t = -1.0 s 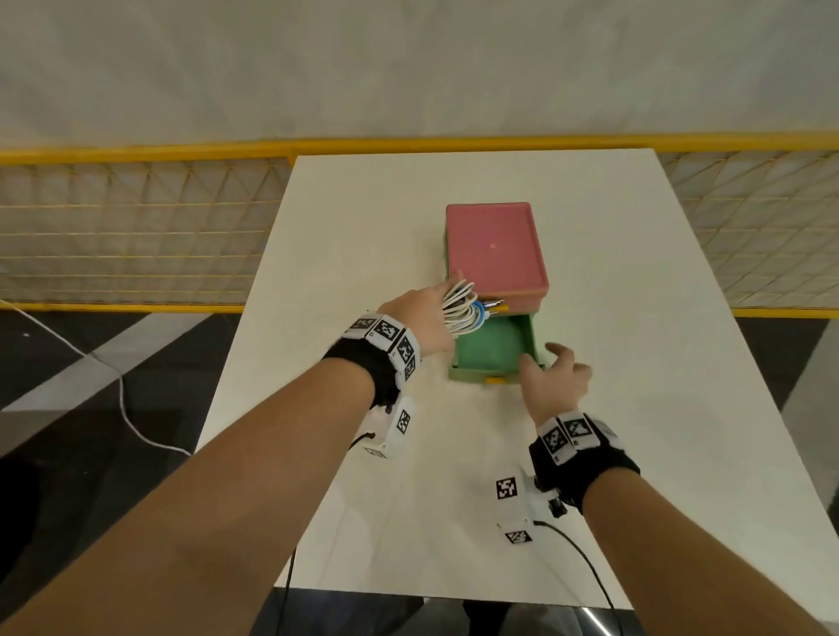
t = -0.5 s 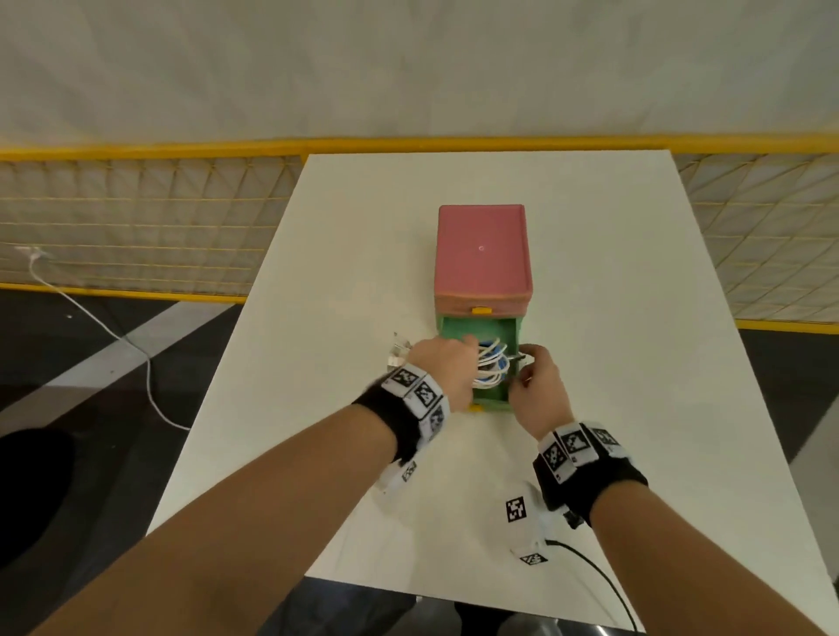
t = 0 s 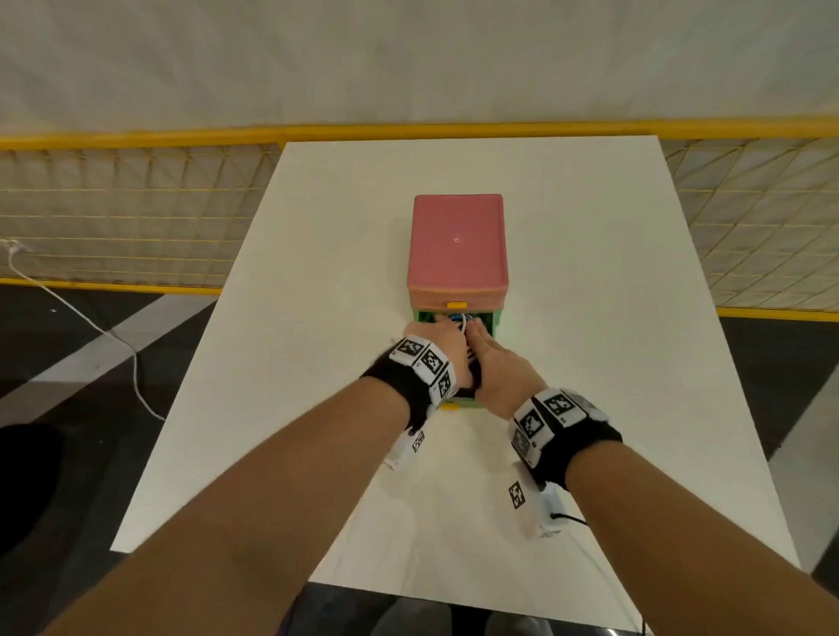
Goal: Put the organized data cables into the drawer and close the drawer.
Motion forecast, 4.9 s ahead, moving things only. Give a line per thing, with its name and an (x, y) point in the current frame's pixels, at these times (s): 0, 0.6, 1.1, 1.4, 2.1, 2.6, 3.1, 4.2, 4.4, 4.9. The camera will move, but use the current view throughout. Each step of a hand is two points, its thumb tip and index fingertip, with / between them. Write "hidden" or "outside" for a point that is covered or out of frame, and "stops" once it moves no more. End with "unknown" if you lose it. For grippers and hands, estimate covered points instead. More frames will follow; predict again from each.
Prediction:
green plastic drawer with yellow handle: (458, 362) (458, 362) (458, 362) (458, 362) (458, 362) (458, 362) (455, 363) (457, 344) (454, 335) (456, 332)
left hand: (468, 364)/(445, 324) (466, 362)/(424, 308) (479, 371)/(454, 325) (478, 366)/(478, 341) (472, 385)/(473, 375) (462, 382)/(470, 374) (430, 380)/(457, 372) (442, 362)/(437, 342) (425, 340)/(436, 325) (423, 305)/(432, 259)
right hand: (469, 381)/(468, 315) (461, 381)/(473, 310) (480, 378)/(469, 324) (478, 377)/(472, 337) (484, 378)/(477, 361) (479, 366)/(477, 370) (467, 395)/(463, 361) (462, 380)/(458, 345) (466, 350)/(461, 333) (481, 351)/(457, 321)

